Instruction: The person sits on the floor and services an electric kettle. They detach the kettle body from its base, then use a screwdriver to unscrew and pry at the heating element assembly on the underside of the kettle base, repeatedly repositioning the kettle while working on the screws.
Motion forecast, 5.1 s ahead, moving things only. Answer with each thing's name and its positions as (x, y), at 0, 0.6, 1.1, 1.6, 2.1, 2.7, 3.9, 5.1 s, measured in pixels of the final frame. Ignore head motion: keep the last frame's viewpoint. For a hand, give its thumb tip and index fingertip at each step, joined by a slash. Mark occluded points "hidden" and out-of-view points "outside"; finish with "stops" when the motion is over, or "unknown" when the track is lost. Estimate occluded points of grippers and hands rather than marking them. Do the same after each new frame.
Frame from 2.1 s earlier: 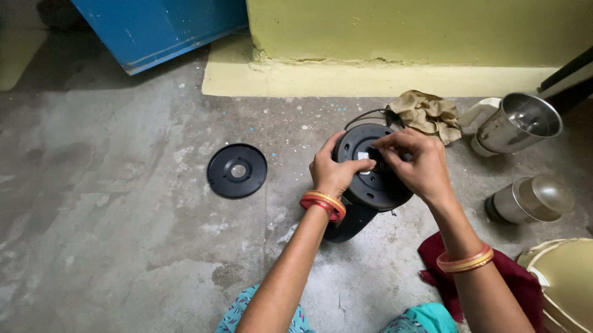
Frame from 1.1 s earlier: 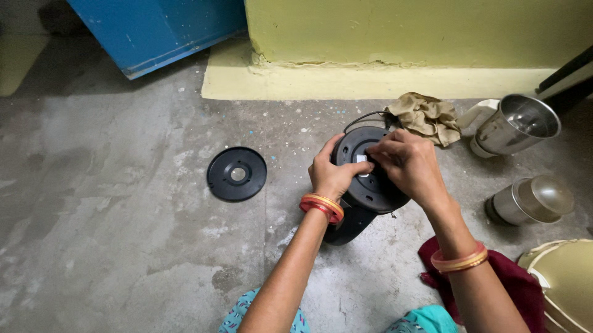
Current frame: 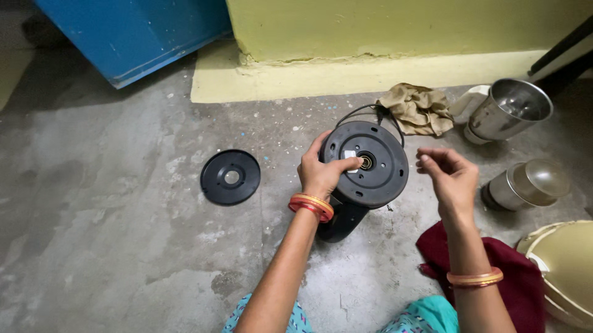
steel and black electric kettle: (361, 174) (346, 189) (328, 201) (304, 174) (317, 199) (329, 217) (310, 238) (287, 263)
left hand: (359, 162)/(334, 132) (343, 179)/(320, 147) (339, 202)/(318, 159) (373, 200)/(372, 175) (339, 197)/(325, 161) (326, 210)/(312, 181) (308, 232)/(298, 200) (285, 257)/(281, 228)
right hand: (422, 152)/(420, 144) (379, 177)/(368, 186) (362, 201)/(354, 188) (325, 230)/(312, 219) (353, 194)/(341, 187) (349, 210)/(352, 214) (423, 267)/(421, 263) (347, 276)/(346, 267)

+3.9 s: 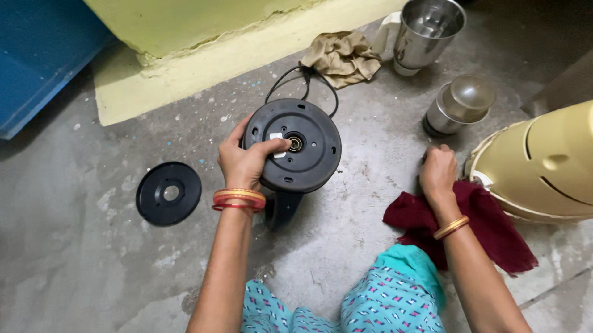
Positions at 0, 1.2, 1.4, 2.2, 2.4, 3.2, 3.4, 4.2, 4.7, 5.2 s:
steel and black electric kettle: (291, 154) (273, 191) (275, 195) (290, 205) (294, 201) (305, 191) (307, 192) (295, 193) (287, 207) (286, 203)
small metal screw: hidden hidden hidden (328, 177) (302, 179) (300, 173) (302, 171) (310, 174) stops
left hand: (284, 144)/(261, 115) (267, 180)/(252, 153) (271, 185)/(254, 155) (287, 194)/(266, 162) (294, 189)/(272, 158) (308, 178)/(282, 147) (309, 179)/(283, 149) (294, 180)/(273, 150) (284, 196)/(268, 166) (282, 192)/(262, 166)
right hand: (429, 145)/(425, 142) (348, 185)/(345, 176) (346, 190)/(345, 182) (321, 173)/(323, 167) (298, 174)/(298, 169) (302, 170)/(294, 167) (307, 167)/(298, 164) (343, 171)/(335, 165) (331, 196)/(335, 194) (339, 189)/(338, 176)

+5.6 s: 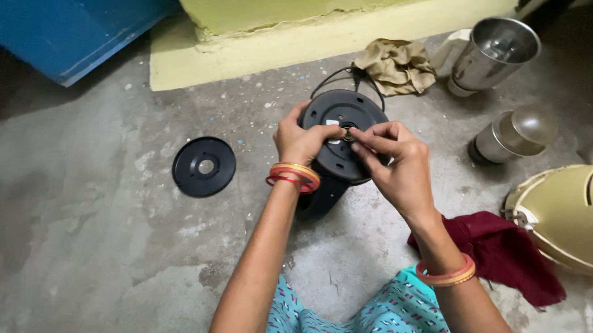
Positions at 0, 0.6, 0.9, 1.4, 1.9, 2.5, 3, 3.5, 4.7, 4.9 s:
steel and black electric kettle: (341, 145) (354, 144) (354, 146) (356, 143) (359, 137) (346, 135) (335, 150) (314, 166) (331, 178) (331, 177)
maroon cloth: (496, 250) (496, 250) (496, 250) (496, 250) (496, 250) (515, 218) (469, 190) stops
purple and yellow screwdriver: hidden hidden hidden hidden hidden hidden (462, 238) (443, 194) (401, 168) (399, 169)
small metal screw: (351, 139) (361, 143) (360, 146) (308, 206) stops
left hand: (341, 126)/(313, 100) (357, 124)/(331, 100) (356, 126)/(326, 99) (358, 124)/(328, 98) (363, 117)/(331, 87) (364, 115)/(335, 80) (350, 133)/(324, 92) (320, 152)/(305, 110) (329, 167)/(311, 128) (330, 167)/(311, 127)
right hand: (358, 148)/(354, 129) (369, 148)/(364, 139) (368, 152)/(360, 143) (391, 143)/(374, 134) (439, 159)/(435, 140) (510, 193)/(501, 172) (464, 212)/(482, 218) (426, 189)/(429, 188) (387, 171)/(407, 162) (384, 172)/(405, 162)

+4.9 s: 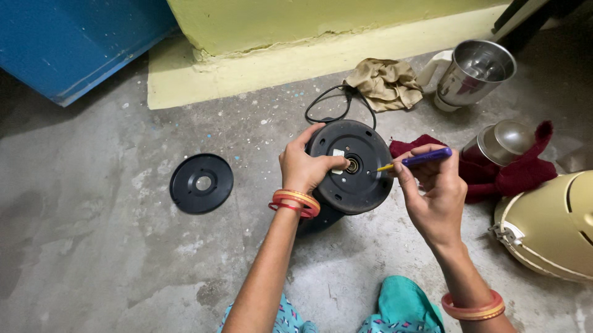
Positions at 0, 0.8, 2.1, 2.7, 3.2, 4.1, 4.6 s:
purple and yellow screwdriver: (412, 160) (400, 171) (404, 160) (405, 163) (407, 160) stops
right hand: (399, 164)/(418, 154) (388, 175)/(400, 163) (402, 157)/(411, 146) (415, 155)/(416, 133) (423, 162)/(426, 141) (427, 156)/(438, 126) (424, 153)/(425, 134)

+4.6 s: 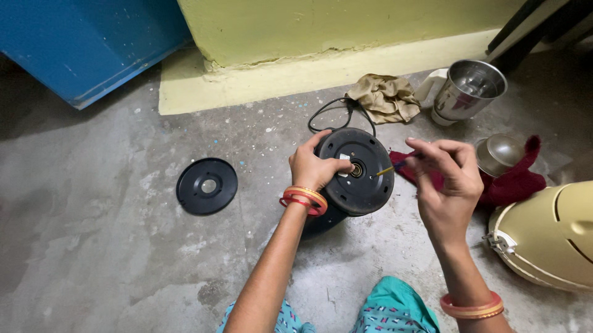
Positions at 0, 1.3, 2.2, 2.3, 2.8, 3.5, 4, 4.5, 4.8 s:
steel and black electric kettle: (351, 177) (349, 173) (354, 175) (352, 173) (349, 166) (359, 161) (359, 152) (363, 153) (364, 150)
purple and yellow screwdriver: (401, 165) (401, 164) (402, 161) (402, 161) (397, 158) (406, 147) (411, 136) (415, 139) (419, 142)
left hand: (353, 164)/(332, 129) (350, 158)/(327, 128) (358, 161)/(335, 127) (355, 158)/(332, 125) (355, 150)/(332, 118) (369, 145)/(346, 112) (367, 135)/(343, 106) (372, 135)/(348, 105) (373, 133)/(348, 104)
right hand: (414, 160)/(415, 143) (416, 166)/(414, 153) (407, 156)/(410, 150) (413, 156)/(411, 149) (419, 160)/(406, 153) (393, 135)/(416, 141) (425, 125)/(406, 133) (413, 130)/(425, 132) (412, 123)/(425, 138)

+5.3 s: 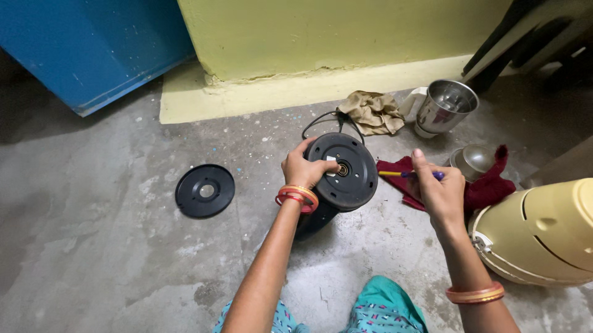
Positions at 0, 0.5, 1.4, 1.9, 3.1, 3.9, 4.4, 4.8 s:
steel and black electric kettle: (336, 178) (337, 179) (338, 181) (345, 180) (349, 192) (347, 195) (348, 192) (348, 189)
purple and yellow screwdriver: (409, 174) (398, 173) (397, 169) (386, 163) (383, 169) (378, 172) (382, 174) (382, 169)
left hand: (343, 162)/(322, 133) (343, 164)/(322, 134) (342, 168)/(325, 136) (351, 170)/(339, 136) (352, 183)/(343, 147) (353, 183)/(341, 146) (358, 178)/(345, 141) (357, 178)/(347, 140)
right hand: (418, 151)/(409, 181) (403, 166)/(400, 158) (418, 174)/(402, 166) (400, 171)/(404, 162) (392, 179)/(386, 167) (399, 188)/(377, 167) (385, 175)/(388, 180) (375, 165)/(385, 167)

